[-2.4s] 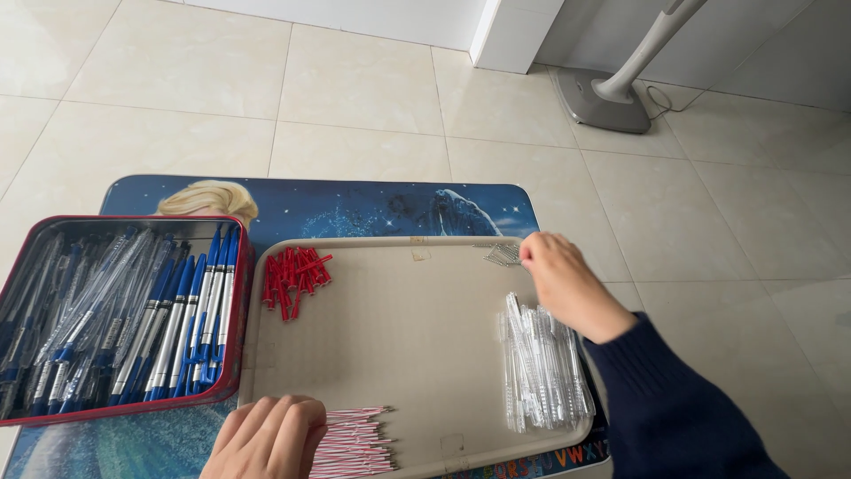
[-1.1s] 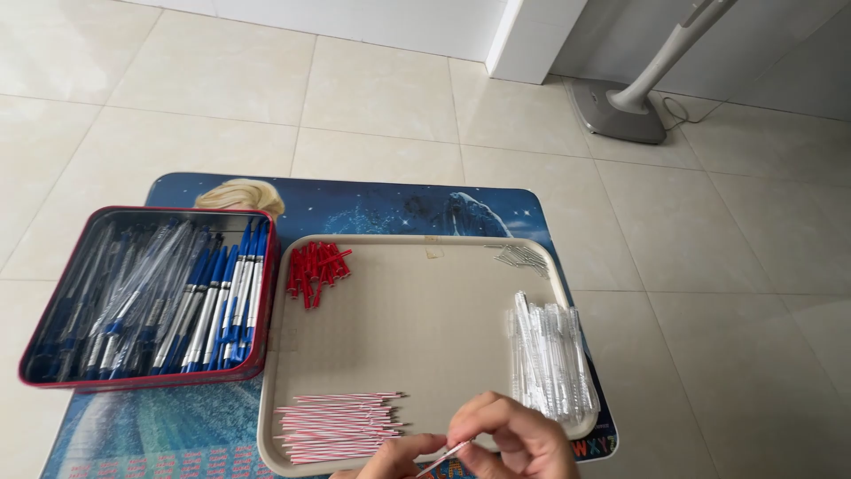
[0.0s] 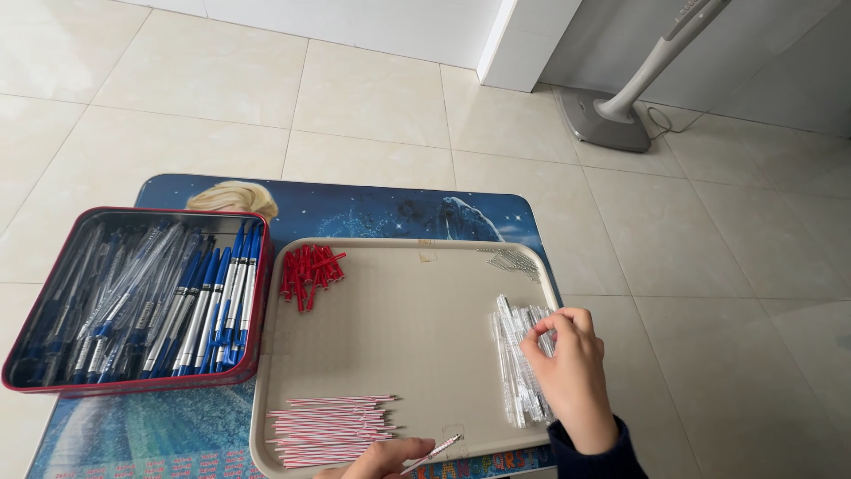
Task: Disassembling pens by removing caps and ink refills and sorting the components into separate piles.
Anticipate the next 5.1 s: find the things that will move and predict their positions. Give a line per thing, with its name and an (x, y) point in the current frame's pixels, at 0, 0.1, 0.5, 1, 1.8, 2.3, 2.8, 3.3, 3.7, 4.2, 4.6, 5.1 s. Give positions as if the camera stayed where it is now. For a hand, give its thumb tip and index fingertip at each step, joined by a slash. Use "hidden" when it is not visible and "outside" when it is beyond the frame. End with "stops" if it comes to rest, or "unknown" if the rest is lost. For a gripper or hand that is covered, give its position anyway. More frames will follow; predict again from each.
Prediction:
clear pen barrel: hidden (550, 343) (491, 371) (422, 387) (431, 377) (419, 375) (406, 384) (402, 385) (403, 388) (404, 396) (400, 399) (395, 401)
red pen clip cap: hidden hidden hidden hidden hidden hidden (366, 397) (362, 391) (376, 396) (390, 403) (381, 405) (382, 407)
red striped ink refill: (425, 459) (424, 459) (385, 441) (371, 410) hidden hidden hidden hidden hidden hidden hidden hidden
small metal spring: (451, 442) (450, 440) (411, 426) hidden hidden hidden hidden hidden hidden hidden hidden hidden
left hand: (426, 471)/(426, 448) (422, 468)/(425, 448) (377, 460)/(386, 436) (332, 465)/(356, 409) (293, 292)/(291, 283) (299, 304)/(293, 308) (330, 408)/(334, 413) (328, 404)/(337, 406) (354, 407)/(354, 402) (367, 395)/(386, 381) (310, 379)/(358, 383) (351, 396)/(372, 389)
right hand: (530, 342)/(538, 341) (534, 338)/(533, 332) (487, 374)/(478, 361) (426, 403)/(420, 381) (420, 401)/(417, 372) (411, 404)/(413, 378) (403, 408)/(403, 382) (403, 408)/(402, 380) (400, 410)/(398, 384) (399, 421)/(397, 394) stops

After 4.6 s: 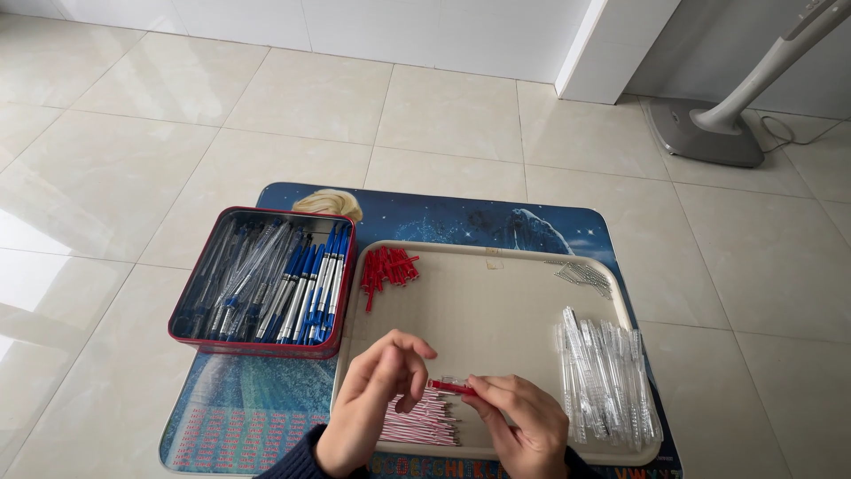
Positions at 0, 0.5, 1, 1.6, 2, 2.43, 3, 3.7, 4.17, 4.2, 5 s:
clear pen barrel: (468, 386) (463, 386) (462, 393) (471, 394) (473, 360) (484, 347) (502, 268) (494, 259) stops
red pen clip cap: (451, 387) (451, 388) (453, 396) (456, 394) (436, 344) (437, 341) (467, 261) (454, 253) stops
red striped ink refill: hidden hidden hidden hidden hidden hidden hidden hidden (411, 411) (411, 410) (401, 390)
left hand: (396, 347)/(434, 357) (428, 366)/(446, 364) (438, 383)/(463, 375) (425, 366)/(465, 388) (448, 346)/(446, 335) (473, 344)/(461, 334) (418, 318)/(416, 310) (379, 389)/(384, 384) (385, 387)/(391, 386) (384, 388)/(390, 387) (391, 387)/(378, 392)
right hand: (466, 399)/(472, 382) (463, 400)/(472, 376) (462, 404)/(468, 383) (465, 406)/(478, 380) (497, 387)/(493, 365) (516, 363)/(517, 344) (529, 266)/(524, 264) (576, 249)/(575, 246) (600, 289)/(602, 292) (598, 289)/(601, 292) (600, 298)/(603, 296)

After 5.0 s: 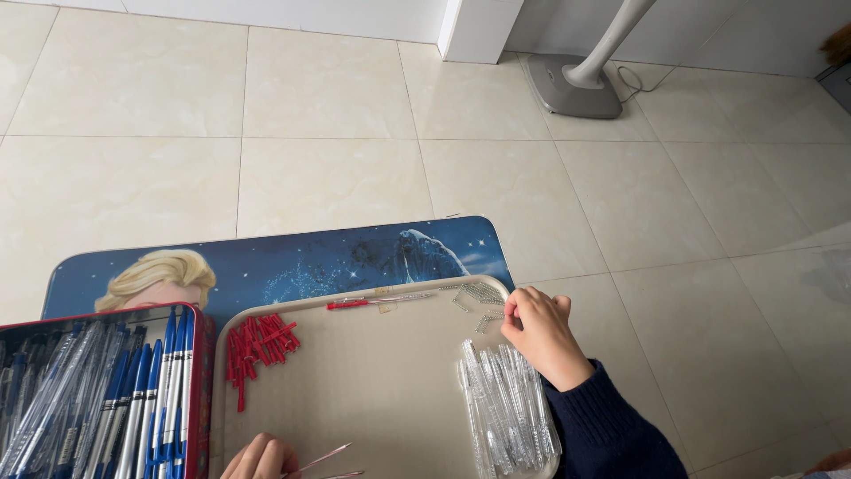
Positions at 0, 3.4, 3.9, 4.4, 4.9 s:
clear pen barrel: hidden (549, 368) (419, 445) (406, 446) (407, 402)
red striped ink refill: (314, 463) hidden outside (344, 468) hidden
right hand: (508, 320)/(510, 320) (545, 391)/(548, 386) (440, 446)/(417, 438) (431, 451)/(410, 438) (420, 427)/(398, 415)

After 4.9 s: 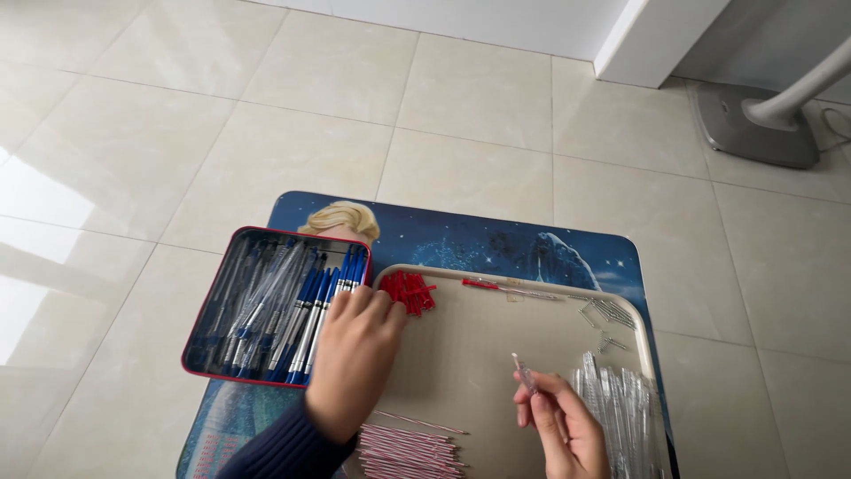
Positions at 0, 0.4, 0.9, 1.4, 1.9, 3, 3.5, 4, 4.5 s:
clear pen barrel: (527, 378) (509, 391) (501, 393) (502, 389) (496, 406) (490, 409) (490, 402) (500, 407) (500, 415)
red pen clip cap: hidden hidden hidden hidden (466, 382) (482, 404) (480, 393) (492, 404) (491, 405)
left hand: (392, 325)/(395, 311) (394, 304)/(391, 303) (400, 304)/(394, 294) (395, 302)/(390, 291) (447, 373)/(455, 374) (476, 398)/(465, 392) (491, 411)/(482, 388) (504, 437)/(497, 395) (491, 433)/(495, 389)
right hand: (535, 403)/(516, 387) (519, 413)/(502, 394) (511, 416)/(496, 397) (513, 415)/(502, 387) (506, 425)/(492, 410) (501, 428)/(483, 416) (502, 426)/(486, 411) (506, 430)/(491, 413) (502, 439)/(486, 410)

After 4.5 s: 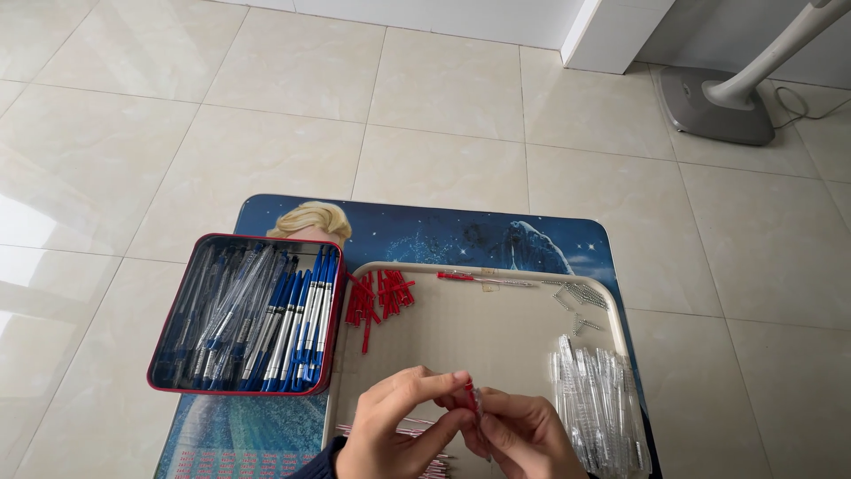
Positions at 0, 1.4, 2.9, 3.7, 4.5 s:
clear pen barrel: (479, 404) (493, 412) (487, 283) stops
red pen clip cap: (469, 395) (478, 407) (448, 282) stops
red striped ink refill: hidden hidden (412, 417) (415, 400) (500, 435)
left hand: (467, 423)/(468, 380) (454, 421)/(469, 400) (400, 419)/(395, 415) (401, 402)/(397, 395) (480, 455)/(497, 435)
right hand: (481, 428)/(464, 401) (488, 428)/(470, 400) (626, 355)/(623, 336) (611, 318)/(609, 322) (551, 418)/(551, 415)

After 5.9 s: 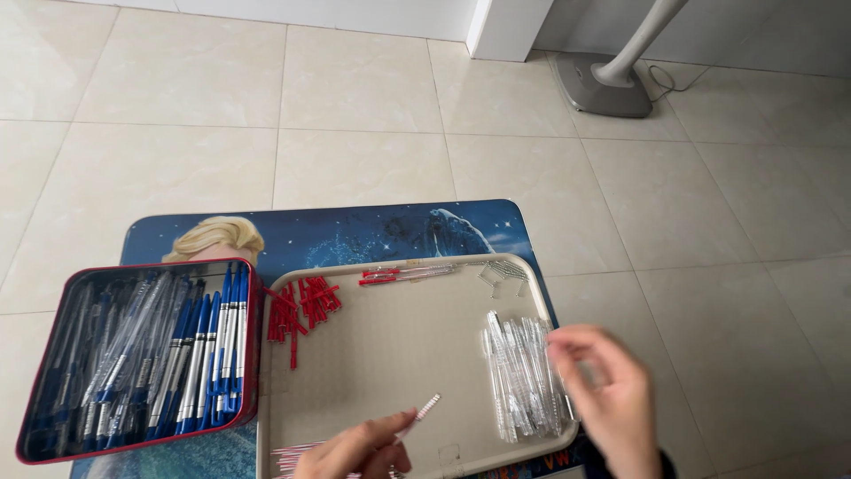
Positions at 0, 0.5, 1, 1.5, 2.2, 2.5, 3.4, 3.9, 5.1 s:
clear pen barrel: hidden (569, 382) (596, 350) (524, 364) (468, 395) (466, 386) (466, 387) (466, 389) (467, 402)
red pen clip cap: hidden hidden hidden hidden hidden hidden (390, 429) (392, 433) (413, 428)
red striped ink refill: (410, 423) (396, 420) (427, 425) (446, 433) hidden hidden hidden hidden hidden
left hand: (397, 436)/(411, 427) (372, 435)/(393, 421) (402, 442)/(422, 431) (426, 446)/(445, 438) (408, 456)/(418, 426) (333, 391)/(325, 378) (366, 459)/(363, 453) (363, 465)/(367, 457) outside/(414, 440)
right hand: (549, 360)/(550, 340) (563, 376)/(571, 366) (596, 367)/(585, 345) (532, 368)/(521, 345) (462, 403)/(452, 393) (478, 388)/(457, 373) (466, 396)/(457, 377) (467, 397)/(456, 381) (442, 421)/(428, 403)

